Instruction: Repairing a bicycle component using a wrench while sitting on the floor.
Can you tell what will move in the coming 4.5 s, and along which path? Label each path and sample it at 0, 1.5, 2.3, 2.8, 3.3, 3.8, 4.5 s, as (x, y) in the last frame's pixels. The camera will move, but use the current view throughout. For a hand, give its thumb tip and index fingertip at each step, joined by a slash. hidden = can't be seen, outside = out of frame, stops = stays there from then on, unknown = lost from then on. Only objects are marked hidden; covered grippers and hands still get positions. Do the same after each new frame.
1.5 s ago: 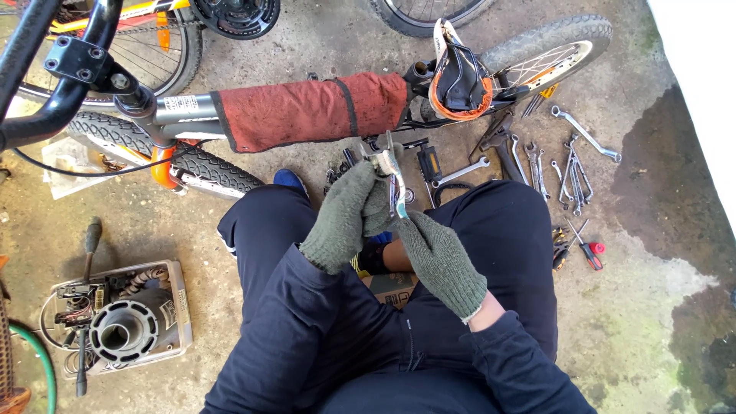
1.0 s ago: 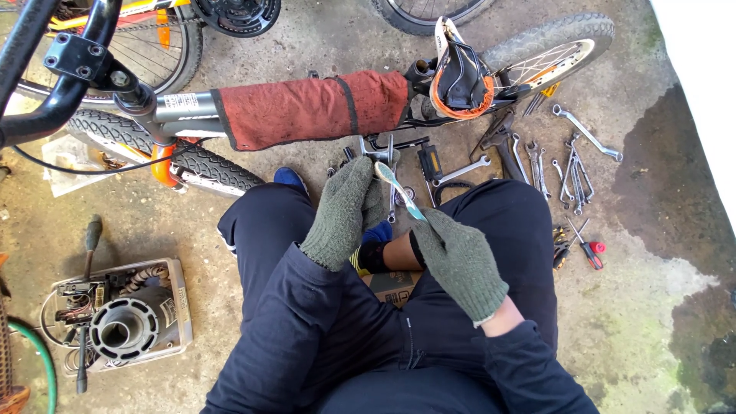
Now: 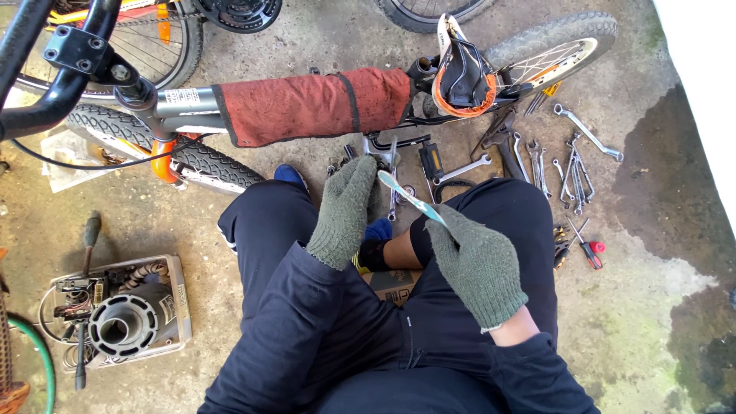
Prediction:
white and teal toothbrush: (412, 201) (406, 201) (412, 193) (406, 198) (409, 189) (406, 188) (405, 181)
small metal bicycle bracket: (383, 162) (386, 164) (381, 153) (370, 152) stops
left hand: (372, 169)/(382, 162) (381, 162)/(359, 194) (389, 160)/(387, 176) (375, 152)/(371, 172) (383, 157)/(379, 176) (377, 159)/(374, 171) (376, 155)/(373, 171)
right hand: (436, 232)/(440, 207) (421, 220)/(428, 199) (409, 234)/(411, 220) (400, 246)/(401, 223) (400, 231)/(400, 217) (399, 232)/(395, 228) (395, 240)/(391, 219)

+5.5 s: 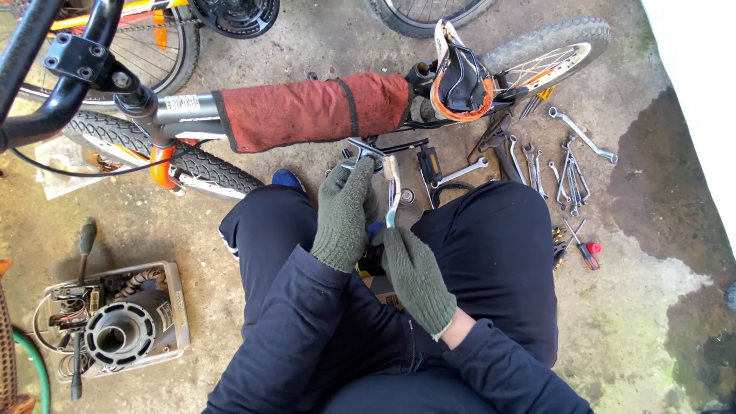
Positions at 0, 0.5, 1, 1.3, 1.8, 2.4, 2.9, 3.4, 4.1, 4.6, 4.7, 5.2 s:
white and teal toothbrush: (396, 198) (398, 196) (405, 193) (407, 194) (435, 180) (466, 166) (441, 194) (405, 200) (402, 194) (384, 218) (389, 210) (389, 197)
small metal bicycle bracket: (367, 153) (367, 153) (377, 155) (380, 157) (389, 161) (412, 177) (403, 178) (383, 184) (378, 178) (368, 171) (369, 169) (379, 189)
left hand: (369, 161)/(372, 173) (370, 160)/(370, 176) (379, 165)/(382, 177) (380, 164)/(383, 178) (386, 167)/(389, 174) (411, 184)/(413, 191) (410, 185)/(418, 181) (367, 175)/(389, 183) (356, 157)/(363, 194) (349, 153)/(348, 201) (352, 156)/(349, 204) (363, 173)/(365, 195)
right hand: (386, 245)/(386, 233) (386, 243)/(377, 243) (401, 234)/(386, 242) (404, 234)/(384, 249) (432, 219)/(409, 230) (419, 202)/(431, 189) (403, 211)/(423, 197) (407, 238)/(409, 235) (402, 238)/(402, 233) (395, 249)/(395, 243) (396, 245)/(397, 237) (394, 240)/(398, 227)

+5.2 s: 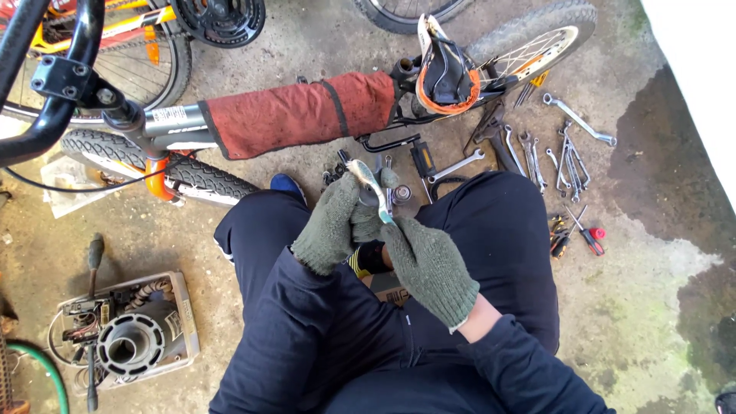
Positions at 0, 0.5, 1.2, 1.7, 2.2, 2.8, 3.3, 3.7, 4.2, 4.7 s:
small metal bicycle bracket: (368, 190) (369, 184) (362, 166) (369, 181) (366, 180) (349, 157) (358, 162) (362, 161) (363, 159) (368, 169)
left hand: (352, 174)/(355, 196) (351, 172)/(369, 184) (360, 173)/(374, 188) (366, 179)/(377, 192) (358, 178)/(372, 181) (336, 156)/(354, 187) (354, 159)/(370, 170) (360, 166)/(369, 186) (355, 167)/(368, 187) (362, 168)/(373, 187)
right hand: (384, 239)/(389, 226) (391, 238)/(392, 222) (381, 245)/(377, 244) (382, 249)/(381, 244) (386, 250)/(382, 254) (373, 247)/(372, 241) (378, 250)/(377, 238) (378, 250)/(373, 252) (375, 247)/(375, 246) (380, 249)/(379, 240)

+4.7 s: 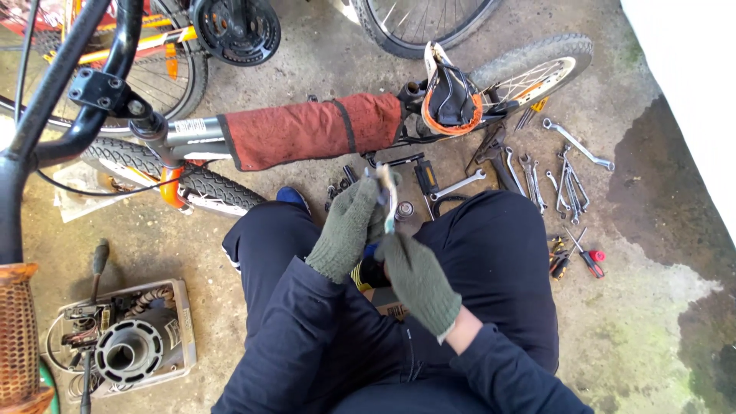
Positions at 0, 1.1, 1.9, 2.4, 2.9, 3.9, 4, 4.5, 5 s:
white and teal toothbrush: (392, 204) (392, 209) (394, 207) (397, 208) (408, 208) (401, 207) (404, 196) (403, 211) (390, 211)
small metal bicycle bracket: (374, 178) (374, 181) (379, 181) (383, 186) (386, 186) (381, 184) (388, 188) (386, 192) (375, 179)
left hand: (369, 177)/(378, 196) (371, 180)/(382, 199) (381, 182)/(388, 201) (389, 188)/(392, 208) (386, 189)/(393, 207) (383, 188)/(392, 204) (388, 191)/(395, 206) (379, 192)/(389, 206) (374, 188)/(386, 192)
right hand: (383, 257)/(382, 248) (384, 259)/(382, 250) (386, 246)/(380, 257) (387, 267)/(382, 250) (419, 250)/(403, 248) (399, 249)/(396, 256) (397, 249)/(394, 247) (397, 262)/(394, 253) (397, 262)/(396, 258)

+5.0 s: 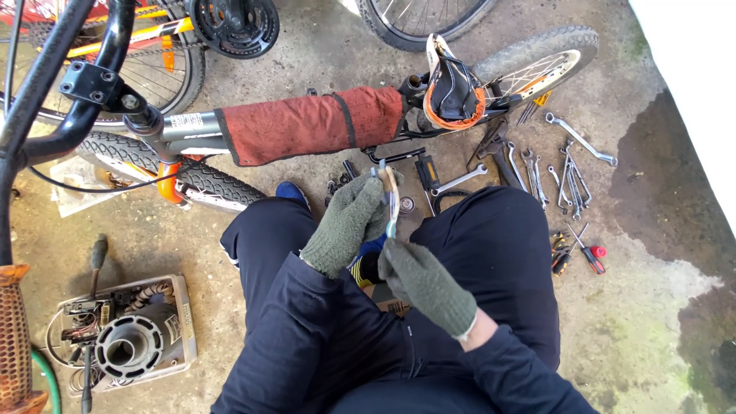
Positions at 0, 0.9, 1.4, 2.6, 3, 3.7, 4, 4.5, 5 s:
white and teal toothbrush: (394, 207) (434, 194) (455, 191) (399, 193) (382, 206) (392, 209) (388, 210) (390, 203) (383, 196)
small metal bicycle bracket: (379, 175) (397, 193) (422, 201) (379, 196) (365, 200) (383, 208) (377, 205) (375, 200) (373, 199)
left hand: (379, 183)/(390, 188) (409, 192)/(399, 198) (425, 202)/(420, 205) (358, 178)/(385, 171) (341, 172)/(370, 178) (348, 173)/(359, 192) (354, 180)/(372, 188) (350, 171)/(380, 186) (338, 178)/(358, 177)
right hand: (400, 259)/(399, 255) (401, 232)/(406, 221) (418, 218)/(421, 219) (394, 255)/(395, 230) (390, 262)/(380, 241) (390, 254)/(389, 234) (392, 257)/(390, 240) (393, 244)/(393, 232) (385, 239)/(389, 227)

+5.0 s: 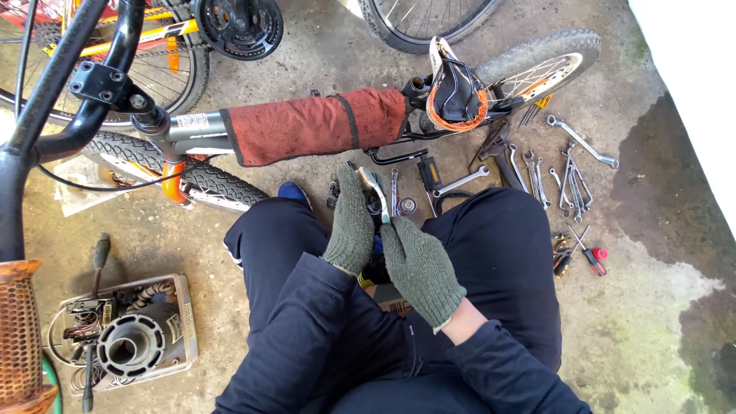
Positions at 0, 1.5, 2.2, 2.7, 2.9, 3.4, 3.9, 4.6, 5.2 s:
white and teal toothbrush: (381, 198) (372, 216) (370, 213) (382, 198) (378, 209) (373, 200) (376, 199) (371, 221) (374, 217)
small metal bicycle bracket: (371, 200) (352, 183) (360, 192) (367, 195) (364, 200) (358, 194) (361, 200) (344, 200) (350, 197)
left hand: (336, 180)/(356, 179) (321, 171)/(363, 183) (328, 174)/(368, 182) (331, 182)/(358, 182) (320, 195)/(348, 177) (317, 181)/(346, 177) (332, 175)/(360, 183) (314, 182)/(339, 179) (310, 175)/(351, 179)
right hand: (383, 240)/(388, 228) (384, 250)/(388, 237) (382, 249)/(387, 236) (388, 238)/(394, 229) (388, 255)/(389, 239) (379, 246)/(380, 234) (381, 244)/(383, 232) (379, 271)/(373, 250) (381, 265)/(375, 244)

